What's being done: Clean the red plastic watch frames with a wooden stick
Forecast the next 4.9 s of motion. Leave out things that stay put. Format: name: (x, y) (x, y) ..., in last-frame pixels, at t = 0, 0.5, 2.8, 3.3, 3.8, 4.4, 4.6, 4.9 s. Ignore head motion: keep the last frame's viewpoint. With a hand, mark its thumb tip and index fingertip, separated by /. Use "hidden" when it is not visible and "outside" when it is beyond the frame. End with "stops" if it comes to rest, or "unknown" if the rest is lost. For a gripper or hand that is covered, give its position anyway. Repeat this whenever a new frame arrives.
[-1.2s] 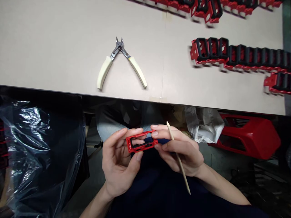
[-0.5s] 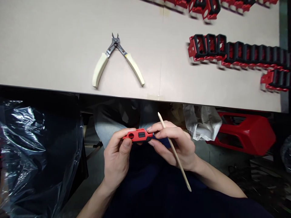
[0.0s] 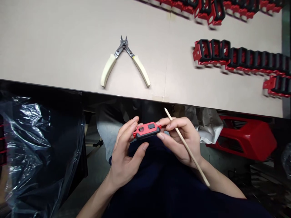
wooden stick: (187, 147) (184, 147) (269, 106) (274, 18) (264, 108) (166, 160) (169, 164) (167, 168)
red and black plastic watch frame: (146, 131) (143, 135) (261, 85) (263, 84) (265, 82) stops
red and black plastic watch frame: hidden hidden outside outside (246, 53) (127, 143) (129, 147) (130, 147)
left hand: (145, 144)/(136, 124) (146, 142)/(136, 130) unknown
right hand: (158, 134)/(168, 131) (156, 140)/(163, 129) (268, 93)/(269, 90) outside (220, 80)/(235, 75) (139, 149)/(146, 145) (140, 147)/(150, 146) (146, 150)/(151, 159)

